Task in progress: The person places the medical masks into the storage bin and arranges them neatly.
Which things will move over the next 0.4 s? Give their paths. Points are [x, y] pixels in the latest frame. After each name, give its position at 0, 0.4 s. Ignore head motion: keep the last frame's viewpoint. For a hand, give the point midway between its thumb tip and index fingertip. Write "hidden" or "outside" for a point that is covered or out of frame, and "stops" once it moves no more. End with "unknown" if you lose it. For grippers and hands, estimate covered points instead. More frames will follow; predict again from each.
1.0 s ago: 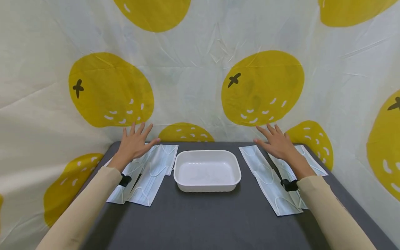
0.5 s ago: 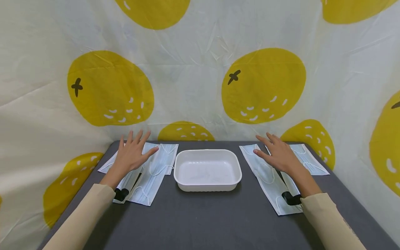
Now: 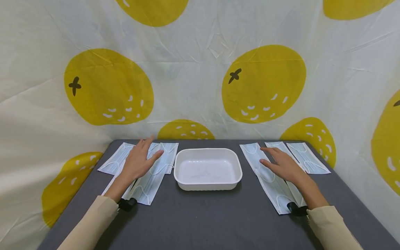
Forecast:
left hand: [161, 145] [175, 146]
right hand: [265, 155] [274, 153]

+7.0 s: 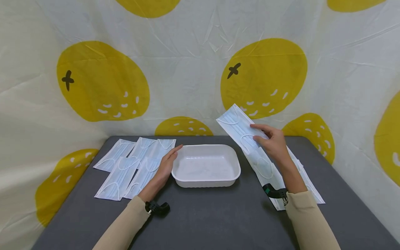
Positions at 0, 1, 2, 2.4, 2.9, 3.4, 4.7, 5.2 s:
light blue medical mask: [242, 129] [219, 132] [208, 155] [208, 162] [206, 165] [206, 166] stops
right hand: [257, 131] [235, 129] [217, 145] [214, 152] [214, 153] [214, 156] [214, 157] [214, 159]

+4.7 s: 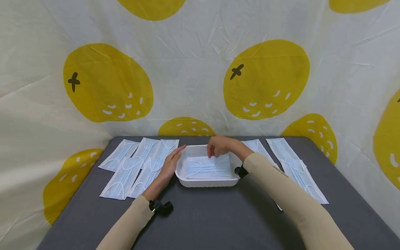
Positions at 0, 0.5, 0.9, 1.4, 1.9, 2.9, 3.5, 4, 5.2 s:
right hand: [217, 157] [217, 159] [218, 159] [218, 159] [218, 155] [270, 152] [293, 157] [306, 164] [313, 172]

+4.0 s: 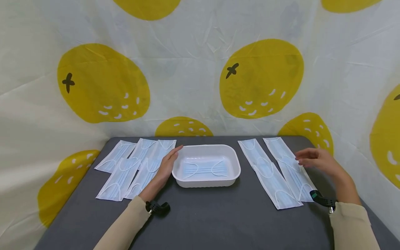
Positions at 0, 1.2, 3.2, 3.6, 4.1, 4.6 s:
light blue medical mask: [299, 179] [299, 179] [309, 164] [307, 155] [303, 148] [296, 143]
right hand: [302, 159] [309, 167] [315, 153] [316, 146] [314, 140] [306, 137]

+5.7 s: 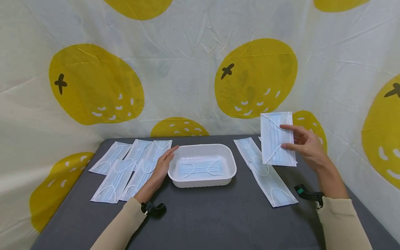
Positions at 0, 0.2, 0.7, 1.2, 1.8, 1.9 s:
light blue medical mask: [278, 139] [274, 140] [265, 141] [247, 138] [222, 142] hidden
right hand: [286, 135] [282, 136] [272, 139] [253, 136] [226, 140] unknown

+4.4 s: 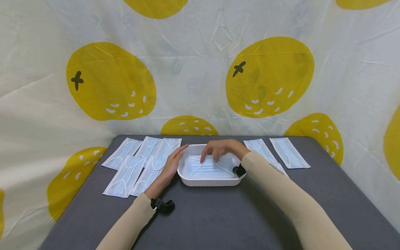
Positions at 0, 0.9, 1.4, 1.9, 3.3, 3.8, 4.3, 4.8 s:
right hand: [213, 162] [213, 160] [211, 156] [211, 155] [264, 140] [296, 143] [307, 149] [307, 157]

